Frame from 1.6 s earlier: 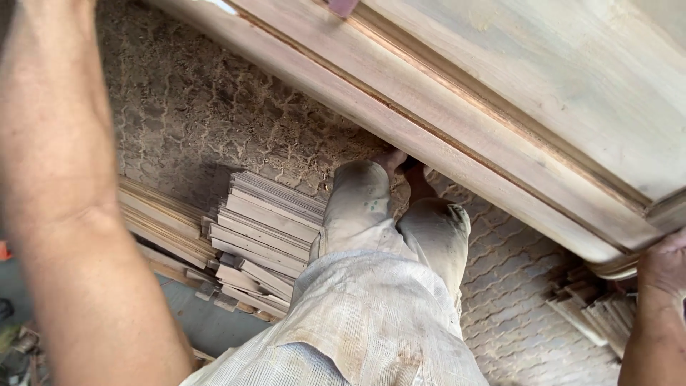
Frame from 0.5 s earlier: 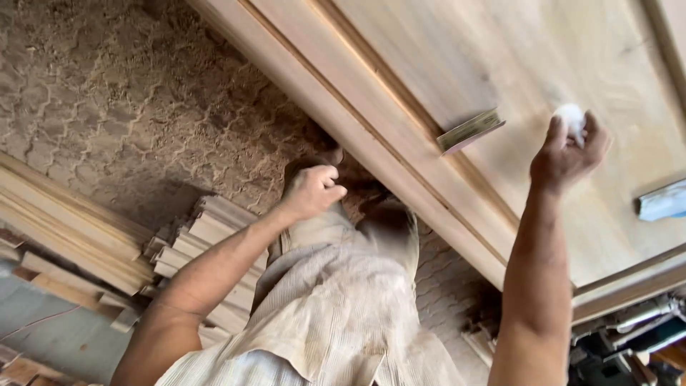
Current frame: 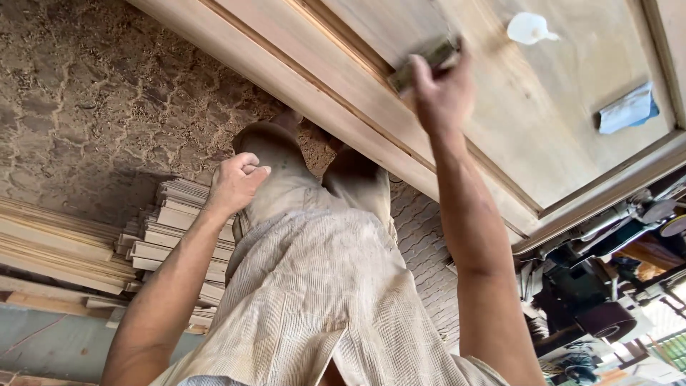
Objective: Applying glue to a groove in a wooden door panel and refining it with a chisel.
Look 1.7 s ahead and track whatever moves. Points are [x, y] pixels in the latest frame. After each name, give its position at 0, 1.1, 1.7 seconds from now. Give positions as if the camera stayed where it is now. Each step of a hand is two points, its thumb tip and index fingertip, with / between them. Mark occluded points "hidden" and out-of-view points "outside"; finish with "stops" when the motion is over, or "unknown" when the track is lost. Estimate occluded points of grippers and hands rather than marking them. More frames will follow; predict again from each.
folded maroon sandpaper: [424, 64] [562, 139] [551, 128]
left hand: [265, 171]/[258, 165] [392, 200]/[380, 201] [308, 239]/[302, 233]
right hand: [413, 62]/[461, 37] [512, 145]/[574, 123] [376, 209]/[372, 206]

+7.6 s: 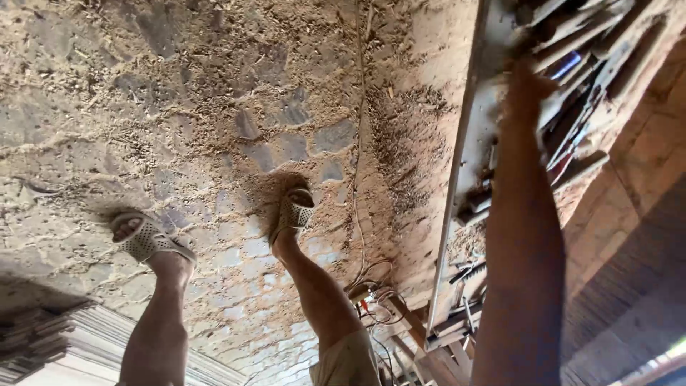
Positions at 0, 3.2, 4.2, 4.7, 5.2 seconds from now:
right hand: [525, 60]/[530, 76] [491, 121]/[508, 120] outside [534, 15]/[571, 6] [370, 231]/[369, 229]

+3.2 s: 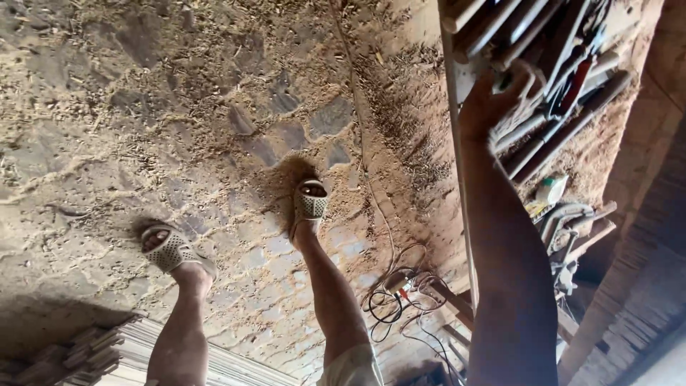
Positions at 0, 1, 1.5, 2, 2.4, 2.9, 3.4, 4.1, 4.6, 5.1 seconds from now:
chisel with dark wooden handle: hidden hidden hidden [379, 136] outside hidden hidden hidden hidden hidden
right hand: [495, 65]/[515, 58] outside outside [365, 201]/[364, 199] outside unknown

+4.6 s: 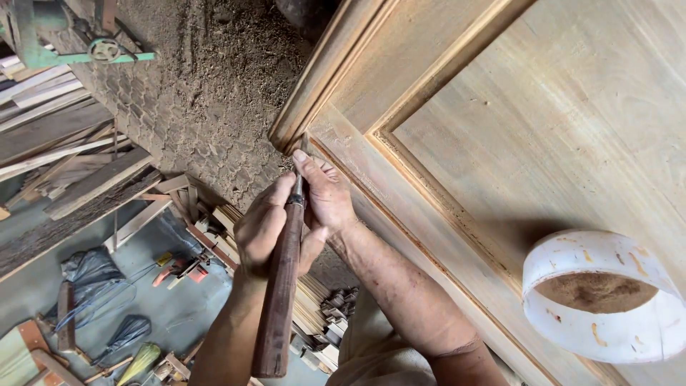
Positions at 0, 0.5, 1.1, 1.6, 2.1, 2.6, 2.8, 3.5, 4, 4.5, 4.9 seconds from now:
chisel with dark wooden handle: [286, 252] [307, 265] [359, 313] [420, 373] outside [281, 272] [279, 263] [380, 345] outside outside outside
left hand: [326, 207]/[306, 201] [346, 225]/[324, 226] [399, 286]/[386, 287] [458, 351]/[440, 346] [431, 375]/[419, 368] [318, 243]/[305, 227] [316, 234]/[302, 223] [411, 319]/[404, 313] [466, 371]/[451, 359] outside outside
right hand: [303, 155]/[300, 173] [307, 160]/[309, 181] [352, 210]/[355, 227] [408, 262]/[412, 281] [409, 290]/[405, 308] [304, 177]/[301, 194] [301, 172]/[298, 187] [382, 250]/[380, 260] [422, 287]/[422, 300] [454, 318]/[452, 330] [498, 361]/[497, 374]

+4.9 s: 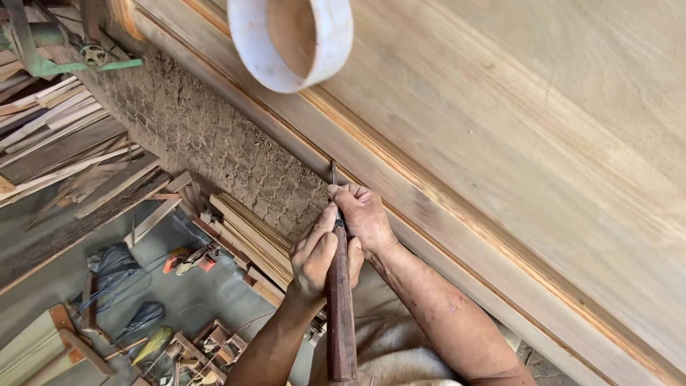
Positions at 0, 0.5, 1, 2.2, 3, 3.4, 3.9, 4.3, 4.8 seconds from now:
chisel with dark wooden handle: [339, 273] [419, 335] [458, 377] [299, 277] [390, 346] outside outside outside outside
left hand: [356, 239]/[342, 236] [440, 304]/[420, 299] [472, 353]/[458, 348] [335, 254]/[333, 236] [422, 294]/[412, 273] [502, 352]/[489, 331] outside/[543, 377] [475, 355]/[459, 329] [505, 345]/[491, 327]
right hand: [333, 191]/[333, 202] [398, 240]/[400, 254] [450, 278]/[448, 286] [362, 223]/[350, 226] [404, 245]/[399, 259] [452, 288]/[449, 301] [510, 330]/[512, 344] [445, 293]/[440, 307] [461, 287]/[455, 300]

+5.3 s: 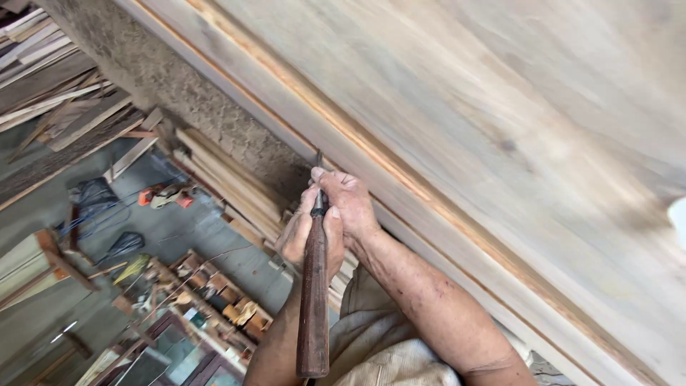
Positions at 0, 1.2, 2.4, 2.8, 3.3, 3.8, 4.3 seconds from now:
chisel with dark wooden handle: [315, 268] [369, 378] outside outside outside outside outside
left hand: [335, 207]/[322, 195] [413, 344]/[404, 339] outside outside outside outside outside
right hand: [317, 173]/[317, 188] [420, 270]/[416, 277] outside outside outside outside outside

